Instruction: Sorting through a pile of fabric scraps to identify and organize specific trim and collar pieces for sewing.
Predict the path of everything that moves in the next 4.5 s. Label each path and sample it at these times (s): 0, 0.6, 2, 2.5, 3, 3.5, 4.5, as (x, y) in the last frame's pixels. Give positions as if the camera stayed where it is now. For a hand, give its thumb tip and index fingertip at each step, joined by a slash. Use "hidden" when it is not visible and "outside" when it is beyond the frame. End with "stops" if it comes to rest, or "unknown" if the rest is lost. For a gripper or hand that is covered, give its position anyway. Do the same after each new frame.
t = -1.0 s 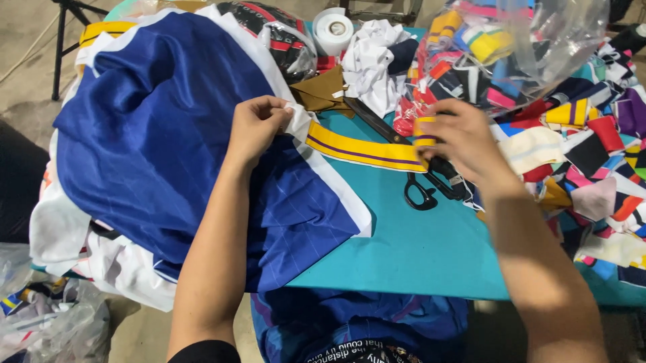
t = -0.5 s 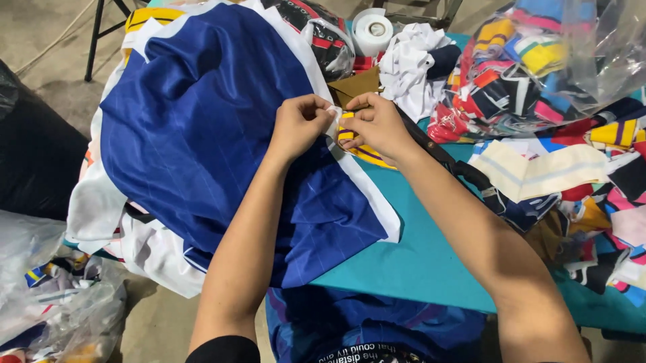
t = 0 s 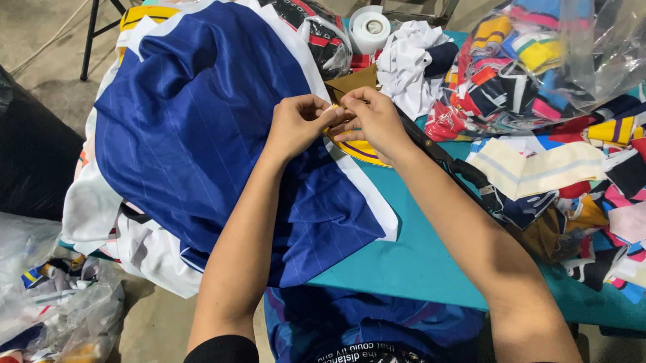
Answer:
yellow collar strip with purple stripe: (359, 149) (408, 151) (384, 156) (385, 155) (386, 154) (399, 159) (409, 142)
left hand: (333, 109)/(333, 112) (415, 123)/(411, 123) (357, 141)/(368, 129) (362, 136)/(366, 128) (360, 133)/(363, 126) (358, 136)/(362, 130) (364, 136)/(366, 131)
right hand: (348, 100)/(343, 102) (405, 159)/(398, 139) (409, 182)/(413, 181) (408, 176)/(412, 176) (409, 176)/(415, 174) (425, 174)/(429, 177) (457, 140)/(461, 139)

